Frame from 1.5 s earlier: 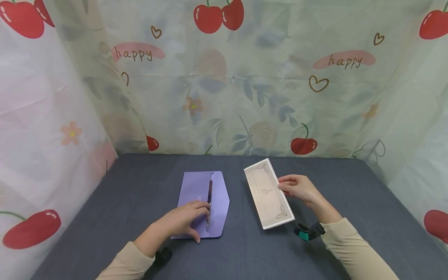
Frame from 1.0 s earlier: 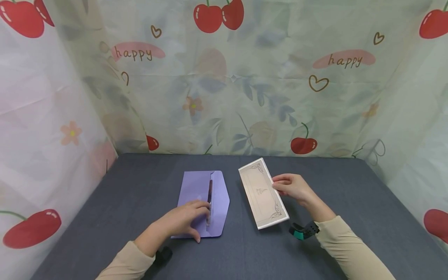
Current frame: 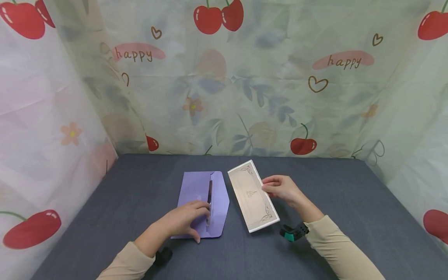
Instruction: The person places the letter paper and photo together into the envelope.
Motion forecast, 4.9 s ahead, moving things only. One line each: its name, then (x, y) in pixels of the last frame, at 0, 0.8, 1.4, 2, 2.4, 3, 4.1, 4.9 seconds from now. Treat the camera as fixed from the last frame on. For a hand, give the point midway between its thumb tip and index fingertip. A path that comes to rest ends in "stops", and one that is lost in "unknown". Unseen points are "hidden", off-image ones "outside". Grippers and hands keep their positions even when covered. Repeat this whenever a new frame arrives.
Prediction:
folded cream letter paper with photo: (253, 196) (247, 199) (243, 201) (240, 202) (237, 202) (233, 202) (229, 200) (225, 200)
right hand: (261, 183) (254, 186) (252, 188) (248, 188) (245, 189) (242, 189) (237, 187) (232, 188)

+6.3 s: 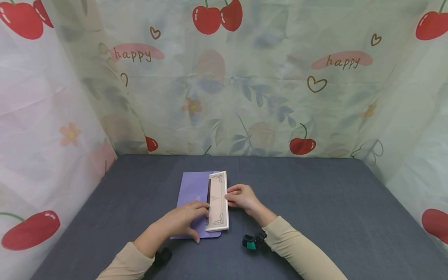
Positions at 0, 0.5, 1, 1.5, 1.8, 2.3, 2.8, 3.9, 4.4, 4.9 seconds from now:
right hand: (226, 192) (224, 193) (222, 194) (221, 193) (220, 193) (220, 193) (218, 193) (216, 193) stops

